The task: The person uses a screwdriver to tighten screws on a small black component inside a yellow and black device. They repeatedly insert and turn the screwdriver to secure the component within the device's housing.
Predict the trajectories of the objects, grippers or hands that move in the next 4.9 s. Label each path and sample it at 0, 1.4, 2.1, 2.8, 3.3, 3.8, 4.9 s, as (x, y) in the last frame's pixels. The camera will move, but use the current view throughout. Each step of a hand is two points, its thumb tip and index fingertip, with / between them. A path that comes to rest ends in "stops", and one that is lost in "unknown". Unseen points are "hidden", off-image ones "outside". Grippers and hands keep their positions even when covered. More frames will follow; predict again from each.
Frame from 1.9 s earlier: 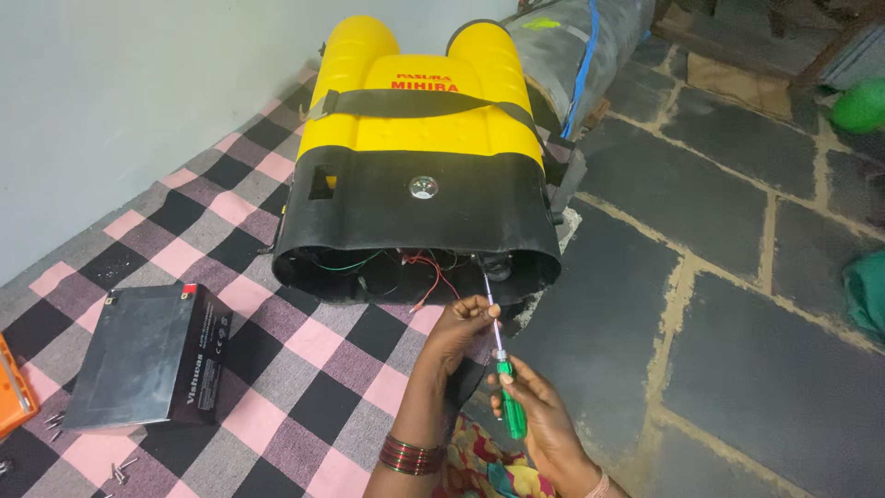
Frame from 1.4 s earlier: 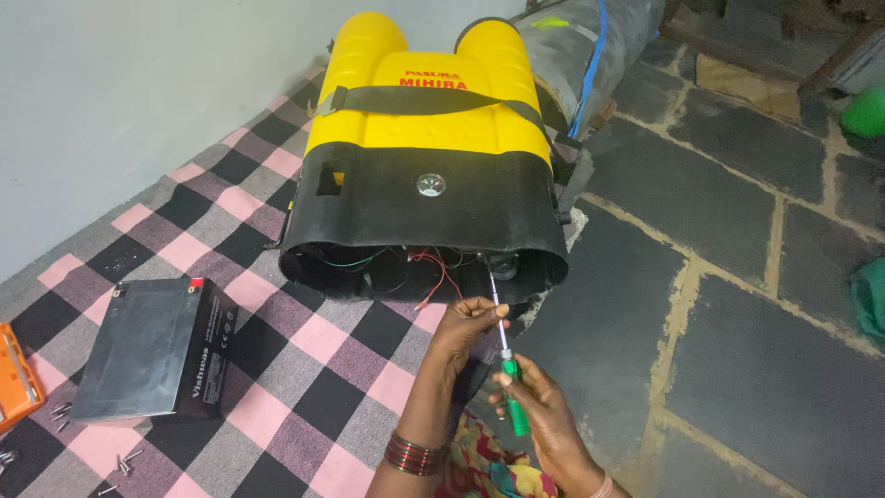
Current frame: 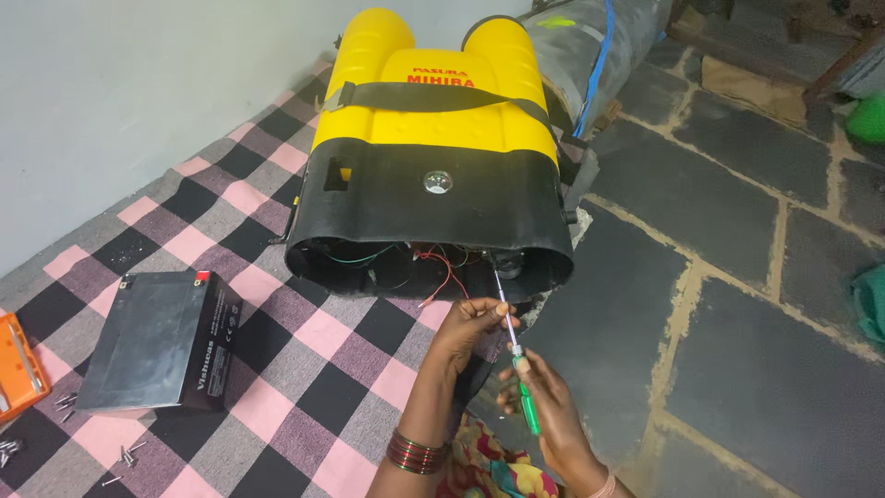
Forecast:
left hand: (506, 306)/(512, 311) (512, 313)/(519, 311) (515, 311)/(525, 315) (495, 290)/(460, 252) (507, 280)/(476, 242) (507, 282)/(485, 248) (495, 282)/(476, 250)
right hand: (522, 366)/(509, 354) (537, 363)/(518, 351) (536, 358)/(510, 349) (524, 368)/(532, 345) (525, 371)/(535, 347) (528, 372)/(535, 344) (521, 365)/(504, 358)

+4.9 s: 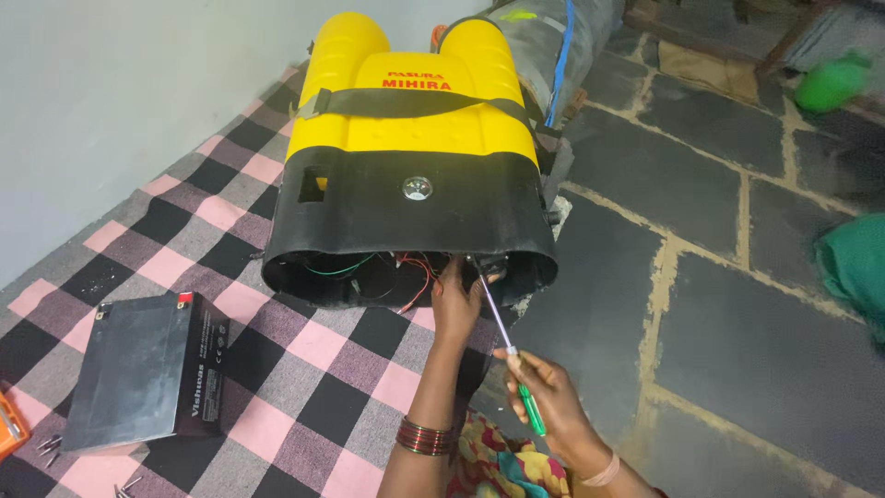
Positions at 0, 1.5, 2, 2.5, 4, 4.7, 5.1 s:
left hand: (481, 280)/(460, 249) (463, 272)/(455, 262) (465, 284)/(463, 255) (462, 286)/(461, 257) stops
right hand: (513, 360)/(495, 355) (508, 375)/(521, 347) (523, 367)/(491, 351) (519, 364)/(503, 353) (515, 361)/(502, 358) (503, 362)/(503, 351) (524, 347)/(496, 352)

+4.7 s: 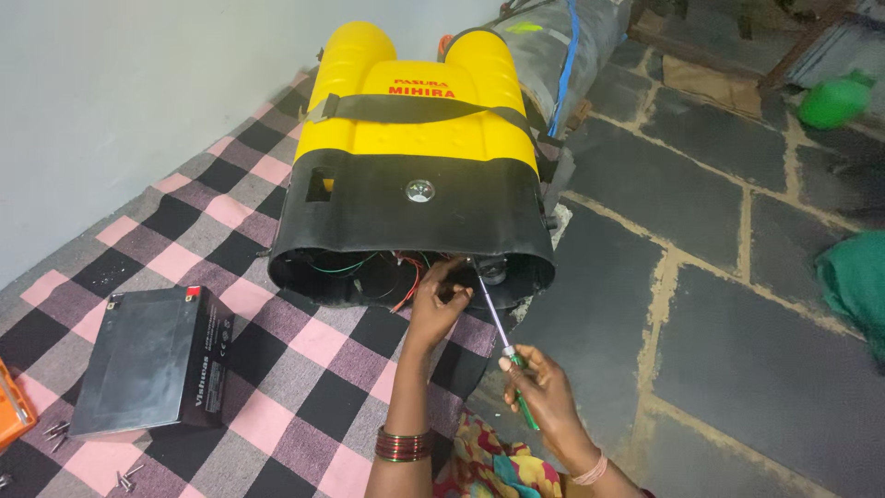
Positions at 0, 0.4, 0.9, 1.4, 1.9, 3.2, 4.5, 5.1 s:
right hand: (502, 363)/(502, 353) (523, 349)/(495, 353) (505, 358)/(498, 356) (506, 357)/(490, 349) (508, 357)/(492, 352) (510, 354)/(488, 351) (503, 360)/(495, 348) (510, 356)/(492, 345)

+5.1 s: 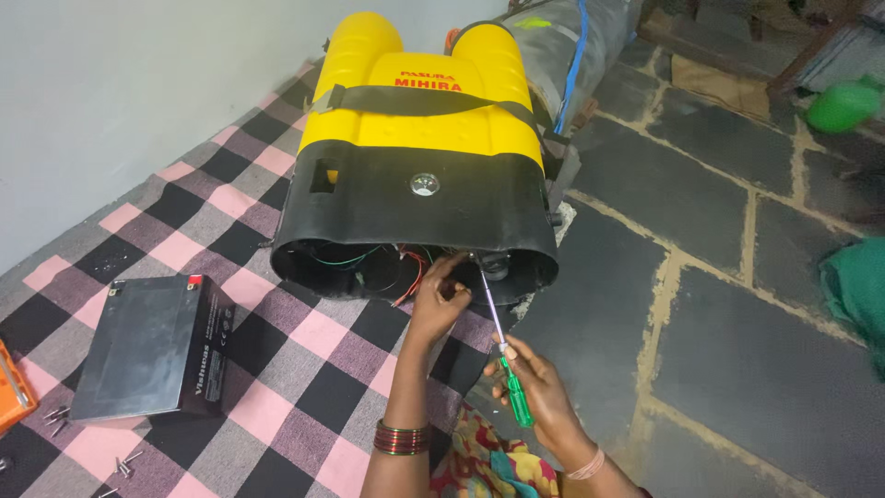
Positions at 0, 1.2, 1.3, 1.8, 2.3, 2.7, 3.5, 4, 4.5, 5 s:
green-handled screwdriver: (503, 347) (509, 346) (511, 346) (507, 347) (492, 369) (497, 364) (493, 366) (492, 372) (469, 388) (465, 380)
left hand: (466, 295)/(467, 254) (464, 295)/(467, 253) (464, 296)/(467, 253) (466, 297)/(468, 255) (470, 291)/(468, 253) (483, 279)/(459, 249) (483, 272)/(460, 250) (479, 291)/(455, 265) (345, 342)/(346, 333) outside
right hand: (512, 355)/(495, 343) (509, 357)/(500, 340) (506, 358)/(500, 340) (520, 346)/(494, 345) (493, 368)/(474, 372) (498, 366)/(481, 365) (494, 368)/(477, 367) (491, 376)/(474, 372) (468, 405)/(456, 387) (460, 394)/(453, 380)

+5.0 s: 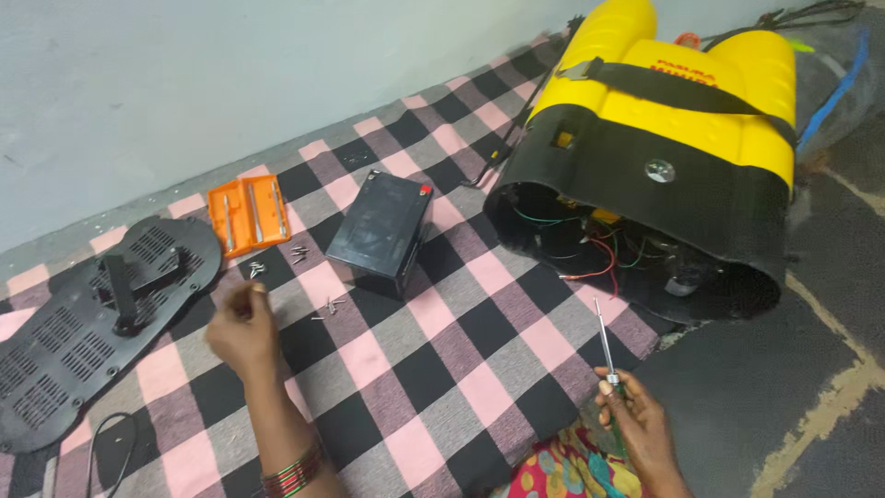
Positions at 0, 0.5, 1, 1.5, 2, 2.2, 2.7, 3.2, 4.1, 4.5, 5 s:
green-handled screwdriver: (613, 379) (609, 376) (622, 382) (637, 386) (647, 385) (645, 384) (637, 383) (642, 384) (643, 383) (657, 384) (662, 381)
small silver screw: (317, 318) (320, 319) (450, 305) (597, 289) (652, 294) (647, 294) (640, 291) (644, 290) (649, 290) (669, 288) (676, 281)
left hand: (260, 283)/(256, 280) (321, 322)/(309, 316) (277, 275)/(273, 276) (599, 295)/(598, 289) (651, 291)/(654, 292) (645, 290)/(651, 296) (640, 287)/(646, 294) (642, 285)/(648, 293) (649, 288)/(655, 299) (664, 291)/(674, 297) (670, 288)/(680, 296)
right hand: (605, 389)/(598, 374) (601, 391)/(596, 371) (615, 397)/(608, 374) (640, 394)/(621, 374) (643, 392)/(637, 373) (641, 394)/(636, 375) (634, 397)/(632, 375) (637, 397)/(636, 373) (638, 396)/(636, 372) (649, 394)/(648, 371) (657, 391)/(654, 369)

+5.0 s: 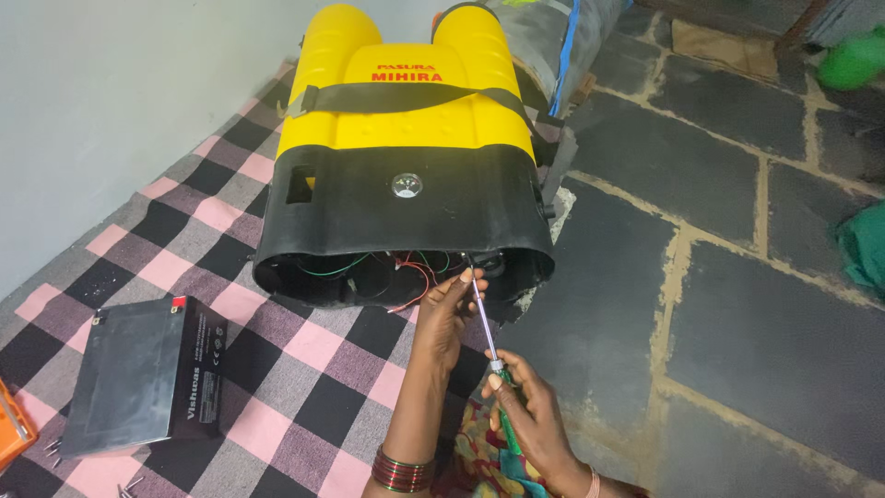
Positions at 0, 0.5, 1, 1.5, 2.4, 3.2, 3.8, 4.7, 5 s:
left hand: (467, 274)/(481, 275) (467, 273)/(481, 273) (466, 272)/(480, 273) (467, 275)/(479, 270) (472, 280)/(479, 269) (477, 290)/(480, 269) (476, 308)/(491, 296) (477, 313)/(485, 308) (483, 310)/(482, 310)
right hand: (494, 380)/(489, 355) (494, 378)/(488, 353) (494, 375)/(487, 353) (498, 374)/(485, 350) (517, 359)/(485, 347) (513, 368)/(481, 357) (501, 375)/(478, 368) stops

